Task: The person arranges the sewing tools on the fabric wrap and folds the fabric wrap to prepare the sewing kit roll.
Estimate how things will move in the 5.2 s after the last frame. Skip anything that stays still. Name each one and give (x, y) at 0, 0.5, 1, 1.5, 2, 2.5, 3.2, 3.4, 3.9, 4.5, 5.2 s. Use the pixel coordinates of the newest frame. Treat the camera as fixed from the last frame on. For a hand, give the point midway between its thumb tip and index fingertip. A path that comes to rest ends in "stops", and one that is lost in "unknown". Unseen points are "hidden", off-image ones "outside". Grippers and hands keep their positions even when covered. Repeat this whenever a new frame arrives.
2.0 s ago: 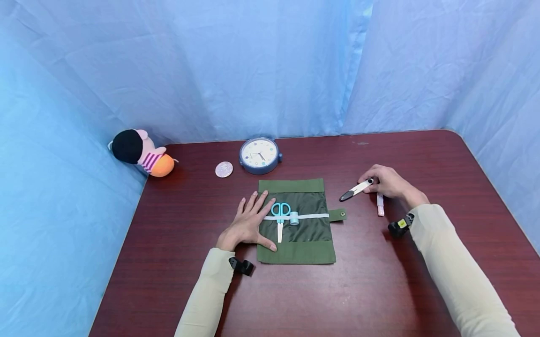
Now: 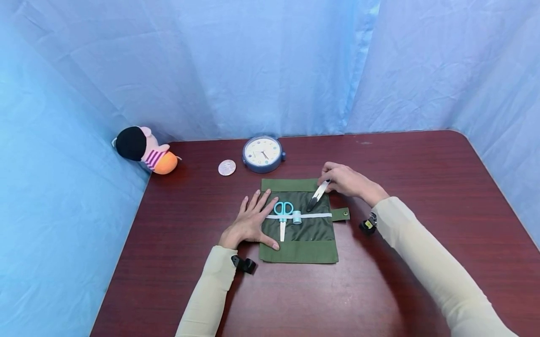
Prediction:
white thread snips with black cap: (318, 195) (314, 198) (308, 207) (307, 214) stops
right hand: (325, 187) (318, 190) (312, 196) (309, 201) (307, 204) (306, 205) (308, 192) (316, 182) (358, 174) (386, 191) (388, 199)

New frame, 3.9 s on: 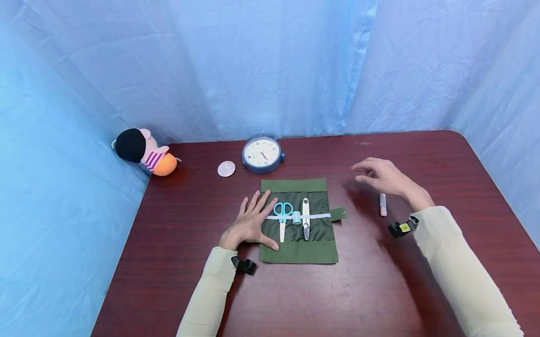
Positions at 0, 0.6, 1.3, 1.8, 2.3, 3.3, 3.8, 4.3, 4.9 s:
small pale pink stick-shaped sewing tool: (383, 205) (383, 205) (384, 204) (383, 199) (369, 190) (326, 192) (318, 199) stops
right hand: (357, 174) (385, 191) (387, 199) (386, 193) (372, 184) (330, 186) (321, 194) stops

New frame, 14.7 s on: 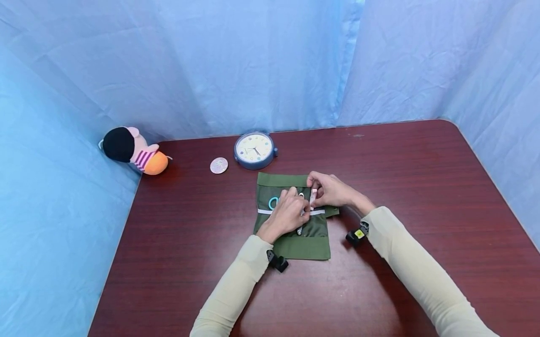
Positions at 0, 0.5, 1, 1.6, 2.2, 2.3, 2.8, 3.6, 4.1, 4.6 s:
small pale pink stick-shaped sewing tool: (313, 198) (312, 198) (312, 196) (316, 201) (312, 188) (314, 187) (316, 191) (312, 197) stops

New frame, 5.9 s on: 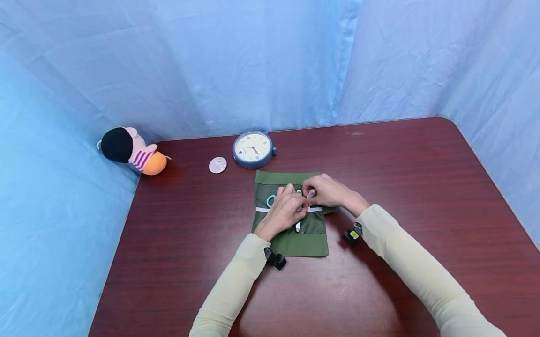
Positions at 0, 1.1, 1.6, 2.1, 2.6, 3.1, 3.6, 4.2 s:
small pale pink stick-shaped sewing tool: (310, 197) (309, 197) (309, 199) (307, 200) (307, 205) stops

